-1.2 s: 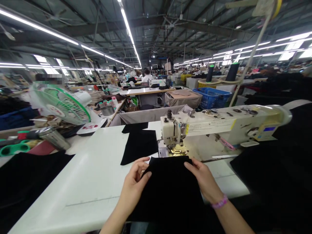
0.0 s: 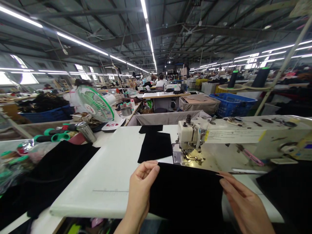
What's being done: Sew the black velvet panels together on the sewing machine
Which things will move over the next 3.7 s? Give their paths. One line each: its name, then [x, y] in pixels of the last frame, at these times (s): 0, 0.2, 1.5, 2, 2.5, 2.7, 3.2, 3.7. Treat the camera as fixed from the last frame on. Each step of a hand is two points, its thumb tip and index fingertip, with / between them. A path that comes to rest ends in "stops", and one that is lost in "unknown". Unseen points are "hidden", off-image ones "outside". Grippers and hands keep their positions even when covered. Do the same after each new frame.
black velvet panel: [186, 195] [185, 195] [169, 178] [170, 189] [170, 186] [169, 185] [170, 175] [168, 157]
left hand: [159, 166]/[156, 170] [159, 166]/[156, 169] [158, 145]/[143, 151] [183, 158]/[180, 157] [182, 154]/[181, 152] [182, 153]/[181, 152] [189, 203]/[197, 204] [185, 179]/[191, 176]
right hand: [222, 180]/[218, 175] [221, 181]/[218, 176] [210, 188]/[215, 185] [207, 218]/[196, 215] [205, 207]/[196, 206] [204, 207]/[195, 205] [207, 208]/[195, 201] [195, 179]/[188, 175]

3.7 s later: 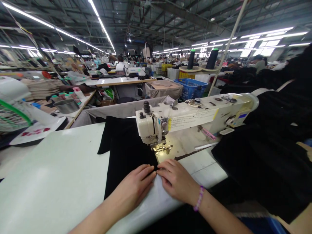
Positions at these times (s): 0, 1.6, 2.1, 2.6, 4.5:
black velvet panel: [129, 162] [110, 144] [112, 147] [115, 151] [115, 151]
black velvet panel: hidden [273, 159] [263, 161] [274, 174] [157, 216]
left hand: [152, 183]/[158, 176] [143, 145]/[141, 138] unknown
right hand: [163, 178]/[155, 176] [233, 160]/[231, 164] [258, 161]/[262, 154] [301, 175]/[271, 166] [191, 202]/[194, 212]

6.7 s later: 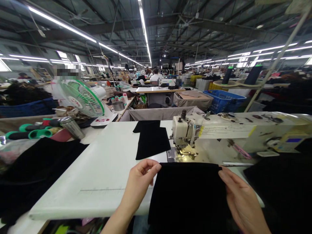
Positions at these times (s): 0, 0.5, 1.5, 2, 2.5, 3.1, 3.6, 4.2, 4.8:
black velvet panel: [189, 196] [188, 192] [184, 193] [188, 192] [159, 184] [164, 191] [162, 181] [162, 163] [161, 143]
left hand: [160, 164]/[158, 168] [161, 168]/[160, 164] [157, 163]/[150, 163] unknown
right hand: [219, 172]/[216, 167] [219, 172]/[218, 167] [217, 172]/[216, 168] [215, 168]/[214, 167] [201, 203]/[204, 197] [200, 210]/[192, 208] [197, 201]/[188, 200] [193, 188]/[183, 181] [184, 159]/[179, 159]

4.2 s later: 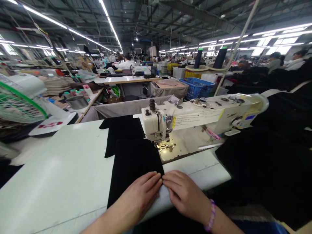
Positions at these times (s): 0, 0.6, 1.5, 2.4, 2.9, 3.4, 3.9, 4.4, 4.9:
black velvet panel: [123, 132] [123, 132] [123, 132] [123, 132] [123, 132] [123, 132] [123, 132] [111, 128] [118, 147]
black velvet panel: [136, 168] [133, 144] [125, 148] [123, 154] [116, 214] [97, 209] [96, 185] stops
left hand: [155, 194]/[164, 184] [152, 159]/[158, 156] [139, 158]/[136, 144] [142, 134]/[140, 132] [130, 167]/[132, 174] [123, 143]/[124, 147] [116, 136]/[115, 140] [134, 138]/[132, 135] [136, 131]/[135, 127]
right hand: [171, 188]/[159, 185] [161, 156]/[156, 157] [239, 164]/[240, 164] [166, 177]/[161, 181] [131, 174]/[130, 183] [131, 194]/[143, 204] [138, 199]/[138, 210] [142, 185]/[143, 187] [131, 165]/[132, 153]

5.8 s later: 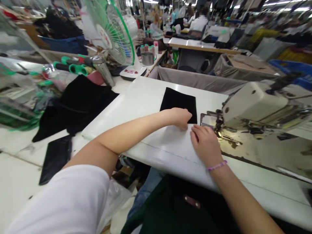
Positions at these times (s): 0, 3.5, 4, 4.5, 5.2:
right hand: [192, 133]/[190, 129] outside outside unknown

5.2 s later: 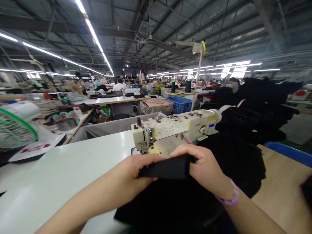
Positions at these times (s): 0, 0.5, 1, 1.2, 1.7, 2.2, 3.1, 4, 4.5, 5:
black velvet panel: [168, 192] [132, 136] [131, 199] [131, 194] [128, 196] [127, 205] [130, 207] [130, 206] [130, 206] [130, 203]
right hand: [176, 156]/[175, 148] [165, 131]/[167, 138] [160, 197]/[159, 204] [151, 172]/[154, 177] [146, 170]/[143, 171] [145, 175]/[143, 175] [146, 175]/[142, 175] [147, 173]/[143, 174] [147, 172]/[144, 173] [147, 165]/[146, 167]

